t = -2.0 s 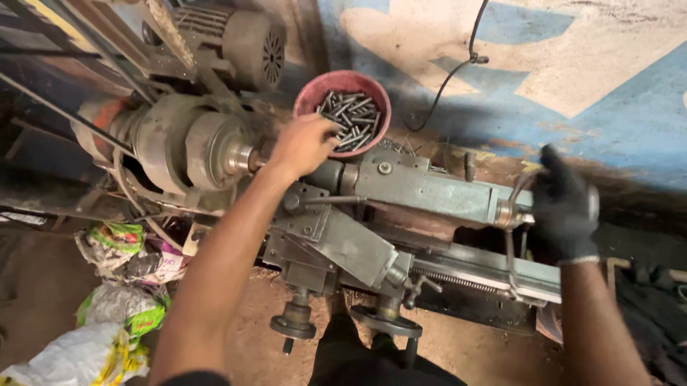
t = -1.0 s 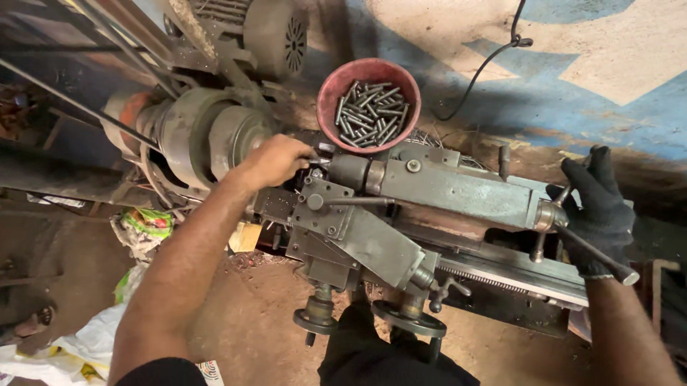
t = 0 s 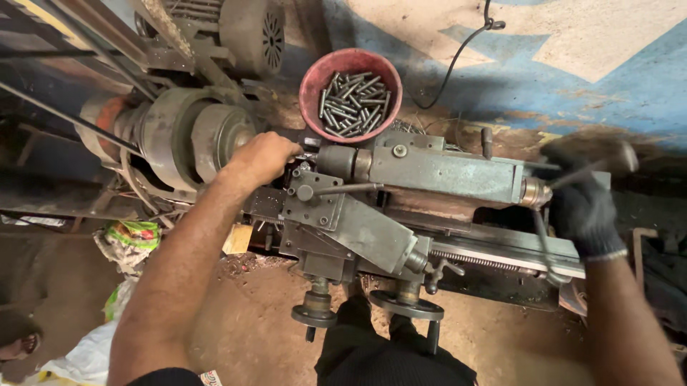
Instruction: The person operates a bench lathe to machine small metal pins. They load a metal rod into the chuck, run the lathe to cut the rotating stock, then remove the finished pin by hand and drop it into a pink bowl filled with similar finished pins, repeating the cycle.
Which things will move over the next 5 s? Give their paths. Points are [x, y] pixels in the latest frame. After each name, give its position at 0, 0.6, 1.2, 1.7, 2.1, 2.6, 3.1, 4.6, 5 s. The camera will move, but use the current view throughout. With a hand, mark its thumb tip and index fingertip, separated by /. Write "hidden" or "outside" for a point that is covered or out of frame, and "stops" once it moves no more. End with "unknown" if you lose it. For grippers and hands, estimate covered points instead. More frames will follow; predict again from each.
spoked tailstock handwheel: [539, 194] [539, 183] [538, 180] [538, 180] [540, 180] [535, 181] stops
left hand: [283, 163]/[297, 158] [279, 200]/[273, 188] [340, 312]/[339, 316] [306, 303]/[318, 301] [338, 313]/[321, 299] [279, 296]/[296, 293] [280, 296]/[307, 288] [294, 160]/[298, 156] [286, 158]/[296, 154]
right hand: [550, 192]/[551, 159] [612, 209]/[639, 191] [594, 118]/[601, 107] [591, 108]/[587, 117] [594, 118]/[587, 123] [596, 122]/[606, 101] [516, 210]/[526, 218] [576, 166]/[589, 156] [552, 173]/[559, 139]

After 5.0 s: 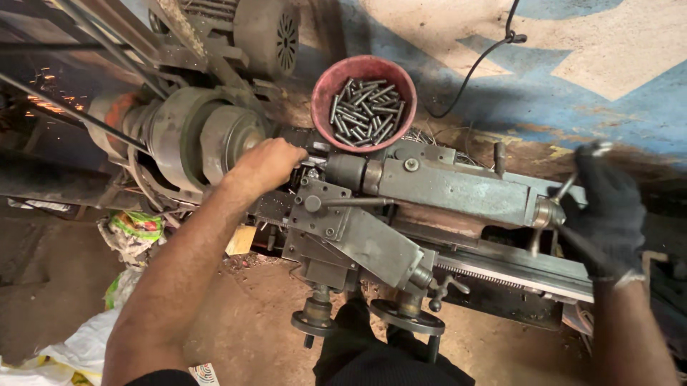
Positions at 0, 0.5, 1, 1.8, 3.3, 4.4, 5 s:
right hand: [568, 201]/[579, 166] [550, 248]/[547, 242] [551, 172]/[563, 155] [564, 175]/[566, 160] [527, 224]/[543, 233] [574, 158]/[580, 142] [595, 270]/[577, 265]

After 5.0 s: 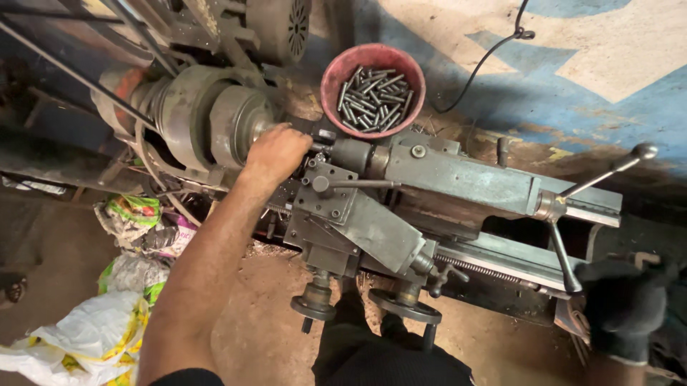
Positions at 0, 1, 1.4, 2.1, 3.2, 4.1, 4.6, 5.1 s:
left hand: [301, 146]/[300, 147] [291, 284]/[319, 296] [294, 283]/[320, 299] [327, 297]/[304, 287] [328, 318]/[292, 287] [332, 312]/[291, 289] [295, 297]/[330, 297] [281, 286]/[288, 281]
right hand: [593, 264]/[575, 259] [543, 124]/[562, 142] [534, 124]/[552, 142] [536, 118]/[550, 135] [543, 121]/[557, 136] [544, 117]/[557, 133] [556, 198]/[564, 196] [564, 217]/[570, 226]

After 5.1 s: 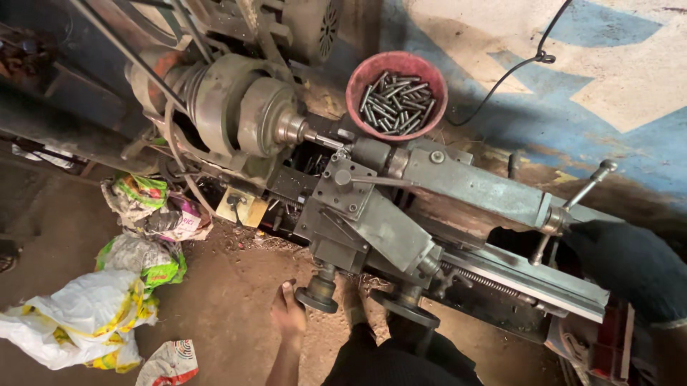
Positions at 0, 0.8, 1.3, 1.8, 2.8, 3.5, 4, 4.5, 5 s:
spoked tailstock handwheel: [558, 221] [555, 226] [549, 231] [546, 231] [548, 227] [556, 223] [558, 226] [564, 223] [569, 224]
left hand: [284, 278]/[291, 274] [307, 169]/[299, 155] [373, 106]/[366, 106] [365, 110]/[360, 113] [314, 147]/[322, 146] [320, 140]/[325, 140] [292, 219]/[289, 214] [336, 311]/[337, 322] [299, 292]/[317, 292]
right hand: [570, 235]/[575, 245] [585, 195]/[600, 180] [544, 221]/[559, 192] [537, 222]/[549, 199] [531, 228]/[542, 208] [595, 287]/[590, 278] [627, 167]/[637, 171] [648, 146]/[641, 160] [660, 151]/[646, 171]

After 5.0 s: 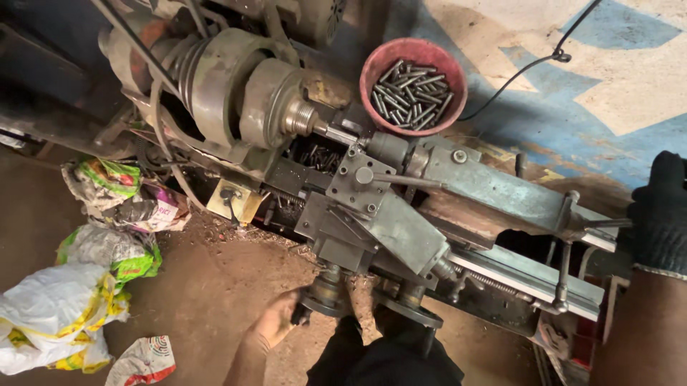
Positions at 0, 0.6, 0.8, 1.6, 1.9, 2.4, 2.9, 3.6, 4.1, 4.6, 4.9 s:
spoked tailstock handwheel: [571, 224] [570, 225] [570, 223] [574, 222] [567, 223] [563, 228] [554, 234] [563, 229] [564, 227] stops
left hand: [297, 291]/[315, 289] [339, 315]/[293, 284] [342, 315]/[294, 282] [283, 291]/[314, 291] [220, 262]/[218, 254] [390, 97]/[389, 98] [404, 83]/[402, 79] [332, 135]/[343, 126] [321, 138]/[333, 135] [329, 135]/[334, 128] [292, 198]/[286, 186]
right hand: [669, 155]/[651, 175] [661, 154]/[650, 168] [661, 152]/[651, 163] [577, 247]/[593, 242] [545, 223]/[549, 226] [572, 211]/[603, 176] [539, 226]/[555, 200] [532, 225]/[543, 209] [544, 227]/[543, 219] [656, 293]/[636, 286] [656, 210]/[649, 208]

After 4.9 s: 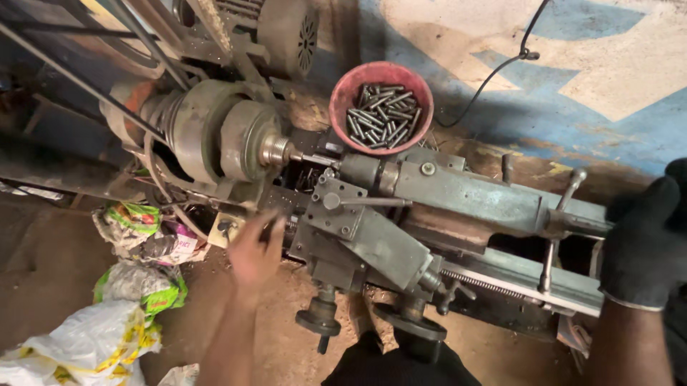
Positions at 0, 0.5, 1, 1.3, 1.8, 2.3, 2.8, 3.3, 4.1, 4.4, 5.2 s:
spoked tailstock handwheel: [558, 222] [563, 219] [566, 221] [567, 221] [564, 220] [563, 220] [564, 222] [557, 225] [545, 231] stops
left hand: [279, 225]/[272, 214] [316, 314]/[325, 326] [324, 318]/[325, 296] [307, 312]/[323, 316] [341, 332]/[301, 309] [333, 313]/[302, 301] [283, 305]/[312, 306] [271, 222]/[256, 219] [371, 102]/[357, 95] [372, 100]/[360, 94] [308, 60]/[317, 65]
right hand: [647, 198]/[641, 197] [642, 175]/[633, 183] [623, 184]/[628, 187] [616, 187]/[629, 187] [610, 193]/[632, 186] [637, 151]/[616, 181] [534, 242]/[541, 258] [603, 176]/[634, 159] [540, 211]/[547, 190] [542, 209]/[547, 189] [528, 220]/[545, 197]

